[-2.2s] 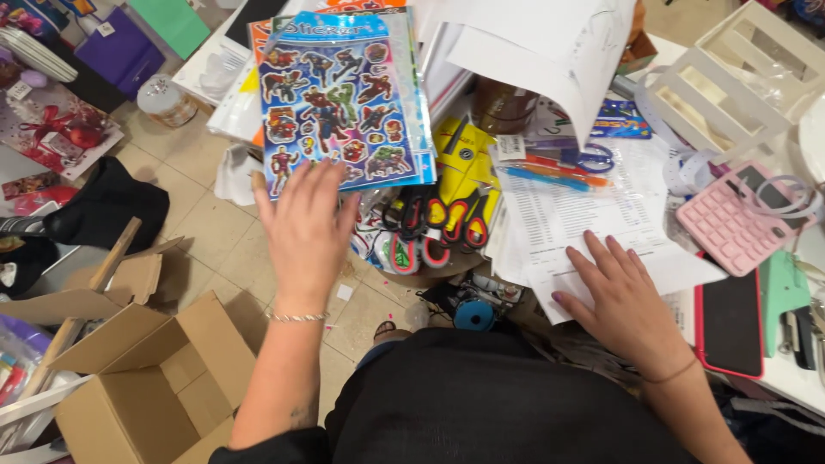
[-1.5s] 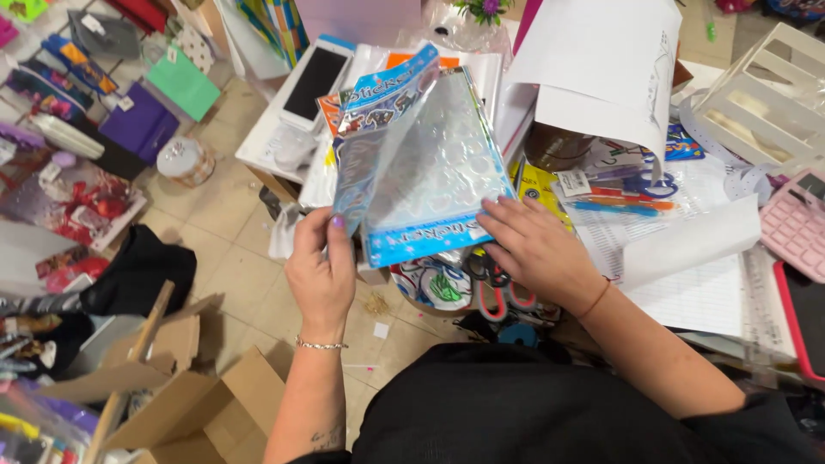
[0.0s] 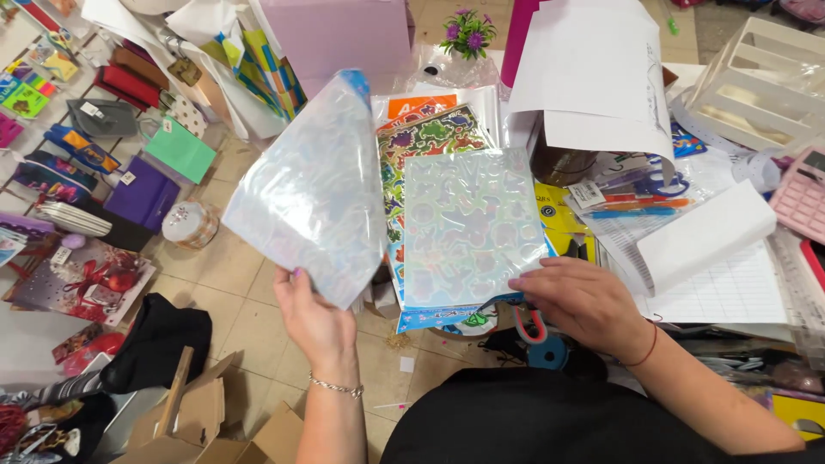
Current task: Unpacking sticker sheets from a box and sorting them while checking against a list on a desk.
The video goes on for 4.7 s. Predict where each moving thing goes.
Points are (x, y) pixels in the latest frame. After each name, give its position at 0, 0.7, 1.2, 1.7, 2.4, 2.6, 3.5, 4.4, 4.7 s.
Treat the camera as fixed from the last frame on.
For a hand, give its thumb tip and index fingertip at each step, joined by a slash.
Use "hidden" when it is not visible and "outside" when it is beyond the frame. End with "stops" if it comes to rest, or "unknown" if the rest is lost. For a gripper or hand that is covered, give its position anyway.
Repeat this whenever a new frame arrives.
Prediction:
blue Avengers sticker sheets: (312, 193) (290, 256) (295, 259) (296, 251) (482, 291) (488, 291) (422, 338) (333, 342) (300, 331)
green Spider-Man sticker sheet: hidden hidden hidden (432, 167) (432, 167) (432, 167) (432, 167) (432, 167) (450, 210)
left hand: (295, 278)/(285, 263) (254, 327)/(234, 313) (255, 344)/(229, 326) (252, 340)/(222, 326) (479, 400)/(505, 390) (398, 305)/(387, 262) (355, 359)/(343, 296) (254, 338)/(240, 338) (227, 342)/(214, 347)
right hand: (527, 296)/(513, 283) (516, 287)/(505, 271) (507, 308)/(491, 295) (513, 277)/(490, 269) (513, 233)/(505, 231) (538, 244)/(528, 242) (488, 319)/(460, 305) (520, 289)/(503, 279) (524, 293)/(506, 269)

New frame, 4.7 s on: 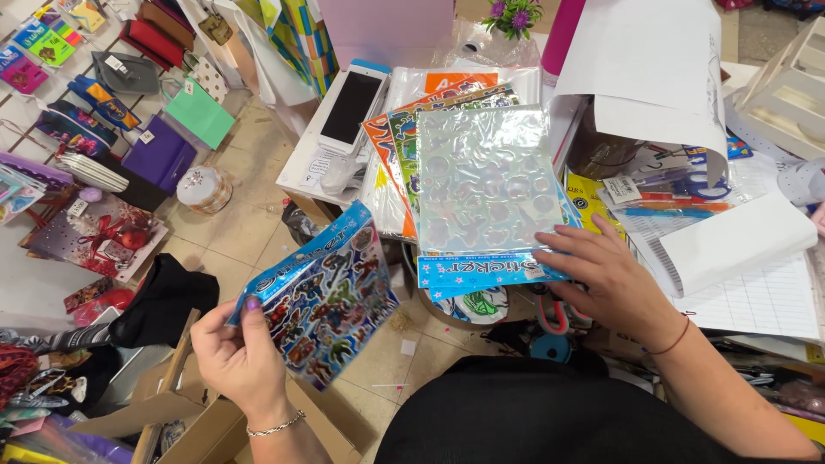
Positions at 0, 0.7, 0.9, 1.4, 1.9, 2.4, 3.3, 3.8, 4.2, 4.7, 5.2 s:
blue Avengers sticker sheets: (322, 299) (357, 313) (427, 338) (391, 389) (289, 400) (360, 328) (271, 265) hidden hidden hidden hidden
green Spider-Man sticker sheet: (487, 191) (457, 315) (498, 276) (502, 315) (308, 413) (379, 347) (294, 292) (293, 289) (256, 291) (176, 283) (253, 306)
dinosaur sticker sheet: (407, 155) (407, 155) (407, 155) (407, 155) (407, 155) (407, 155) (494, 231) (391, 304) (393, 280) (294, 301) (376, 250)
left hand: (250, 303)/(238, 306) (306, 379)/(285, 365) (371, 433)/(375, 403) outside (211, 407)/(217, 441) (312, 358)/(298, 321) (245, 340)/(196, 338) (353, 405)/(301, 338) (317, 371)/(267, 349) (185, 372)/(172, 362) (169, 379)/(170, 350)
right hand: (550, 284)/(536, 257) (548, 406)/(520, 409) (552, 365)/(534, 366) (518, 448)/(494, 457) (380, 348)/(360, 346) (414, 304)/(397, 299) (529, 274)/(504, 249) (370, 272)/(348, 222) (336, 305)/(327, 240) (401, 319)/(370, 307) (474, 228)/(467, 213)

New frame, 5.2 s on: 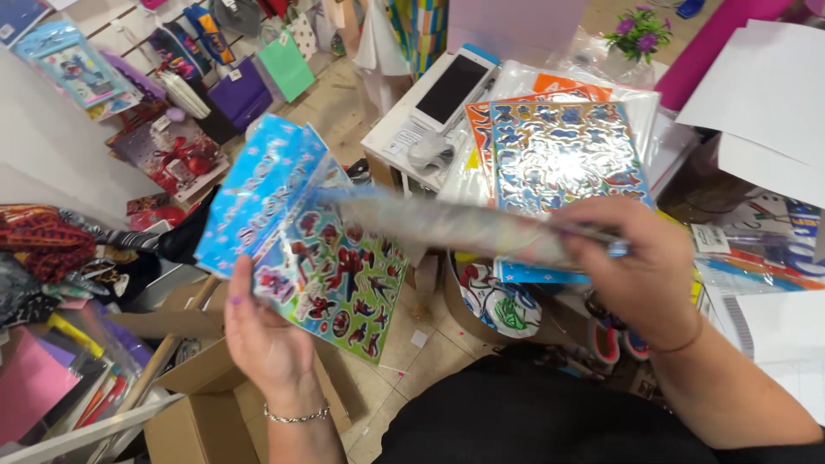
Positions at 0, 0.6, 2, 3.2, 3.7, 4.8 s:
green Spider-Man sticker sheet: (322, 251) (298, 206) (349, 256) hidden hidden hidden
dinosaur sticker sheet: (458, 229) (393, 267) (394, 307) (355, 252) (375, 279) (359, 272)
stack of blue Stitch sticker sheets: (567, 168) (567, 168) (567, 168) (570, 191) (590, 178) (630, 123)
left hand: (238, 294)/(243, 269) (301, 270)/(270, 251) (353, 294)/(332, 259) (349, 294)/(334, 276) (354, 286)/(343, 258) (344, 284)/(331, 257)
right hand: (563, 234)/(564, 217) (438, 381)/(432, 371) (412, 390)/(384, 380) (549, 288)/(547, 245) (656, 217)/(670, 217) (710, 122)/(704, 109)

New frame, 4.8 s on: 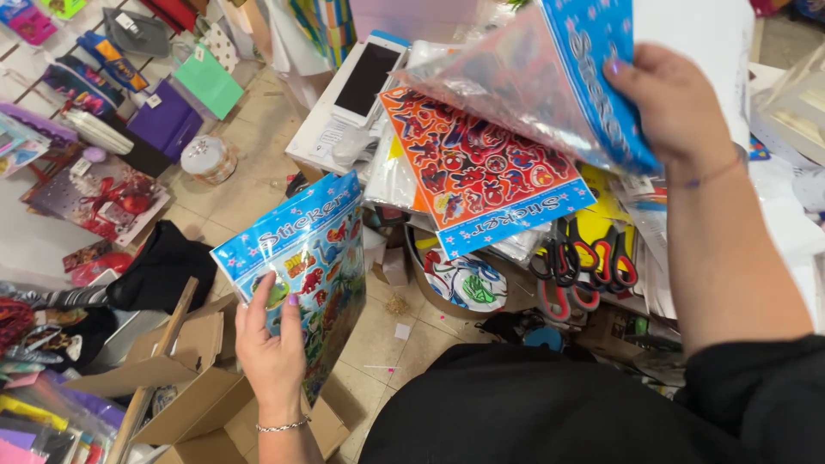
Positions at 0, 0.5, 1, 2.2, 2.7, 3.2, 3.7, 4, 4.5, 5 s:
dinosaur sticker sheet: (307, 284) (308, 279) (309, 268) (453, 140) (464, 154) (476, 150) stops
stack of blue Stitch sticker sheets: (541, 84) (486, 111) (482, 157) (713, 145) (724, 155) (822, 279) (766, 263) (736, 267) (698, 270) (697, 271)
orange Spider-Man sticker sheet: (483, 170) (483, 170) hidden (680, 162) (697, 171) outside (798, 256) (777, 258) outside outside
left hand: (290, 300)/(271, 275) (290, 299)/(268, 276) (287, 290)/(268, 267) (420, 79)/(419, 46) (441, 83)/(412, 32) (737, 260)/(757, 203) (704, 248)/(701, 236) (694, 253)/(681, 240) (663, 245)/(642, 220) (643, 237)/(641, 215)
right hand: (608, 71)/(601, 59) (554, 109)/(543, 114) (493, 245)/(485, 206) (821, 162)/(813, 140) outside outside outside outside outside outside

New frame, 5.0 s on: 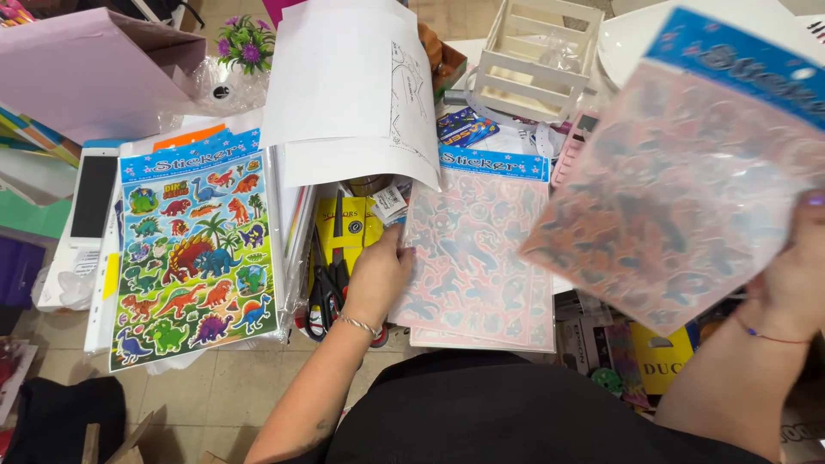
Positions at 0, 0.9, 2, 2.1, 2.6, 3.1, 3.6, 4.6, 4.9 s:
orange Spider-Man sticker sheet: (683, 174) outside (193, 230) stops
orange Spider-Man sticker sheet: (477, 249) (474, 259) (509, 241) (561, 219) (679, 164) (592, 244) (543, 301) (501, 262) (628, 247)
left hand: (409, 253)/(404, 230) outside (421, 323)/(420, 307) (441, 346)/(440, 310) (441, 346)/(443, 311) (448, 339)/(451, 299) (451, 326)/(449, 338) (484, 344)/(480, 335) (454, 354)/(462, 326)
right hand: (816, 193)/(812, 173) (562, 236)/(551, 225) (581, 277)/(576, 267) (627, 255)/(623, 241) (779, 243)/(766, 235) (751, 348)/(720, 300) (653, 281)/(661, 276) (559, 339)/(541, 322) (711, 281)/(716, 279)

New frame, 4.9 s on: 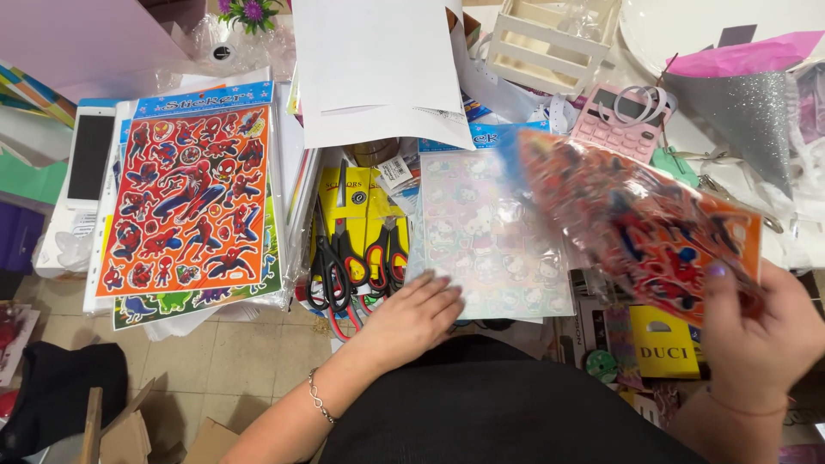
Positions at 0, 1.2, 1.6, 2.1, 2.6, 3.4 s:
stack of blue Stitch sticker sheets: (492, 226) (492, 232) (479, 229) (488, 236) (495, 231) (612, 214)
orange Spider-Man sticker sheet: (638, 226) (531, 233) (536, 238) (543, 217) (539, 235) (632, 202)
left hand: (453, 330)/(462, 302) (465, 319)/(460, 298) (441, 311)/(452, 305) (458, 311)/(451, 288) (450, 309)/(459, 304) (460, 303)/(458, 289)
right hand: (721, 263)/(726, 261) (624, 295)/(589, 263) (597, 308)/(571, 289) (621, 286)/(602, 263) (601, 305)/(572, 285) (672, 279)/(676, 275)

